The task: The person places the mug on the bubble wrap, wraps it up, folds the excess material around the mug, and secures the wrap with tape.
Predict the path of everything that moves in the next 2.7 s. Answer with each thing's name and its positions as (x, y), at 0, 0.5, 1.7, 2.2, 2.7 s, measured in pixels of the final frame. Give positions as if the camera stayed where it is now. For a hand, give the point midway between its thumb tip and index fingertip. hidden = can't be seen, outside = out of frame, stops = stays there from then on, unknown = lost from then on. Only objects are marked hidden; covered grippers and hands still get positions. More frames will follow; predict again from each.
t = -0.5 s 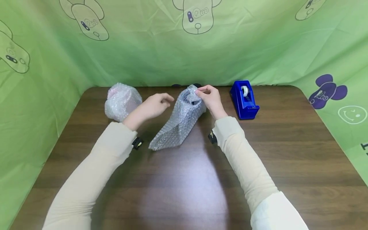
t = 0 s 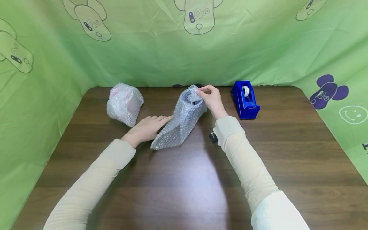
dark mug in bubble wrap: (186, 114) (189, 110) (192, 108) stops
left hand: (170, 126) (173, 118) (193, 95) (196, 96) (196, 97)

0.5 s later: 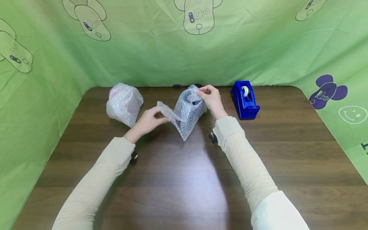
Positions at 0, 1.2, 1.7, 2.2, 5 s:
left hand: (173, 118) (192, 96) (195, 96) stops
right hand: (202, 90) (202, 91) (202, 91) (203, 90) (259, 92)

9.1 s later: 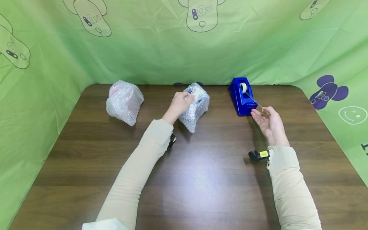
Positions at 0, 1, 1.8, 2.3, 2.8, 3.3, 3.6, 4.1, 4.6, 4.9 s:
strip of clear tape: (259, 106) (256, 108) (256, 111) (256, 114) (256, 114) (255, 118) (255, 115) (250, 97) (210, 92) (199, 94)
right hand: (268, 109) (263, 106) (262, 110) (263, 110) (264, 111) (264, 116) (267, 115) (262, 97) (219, 92) (206, 94)

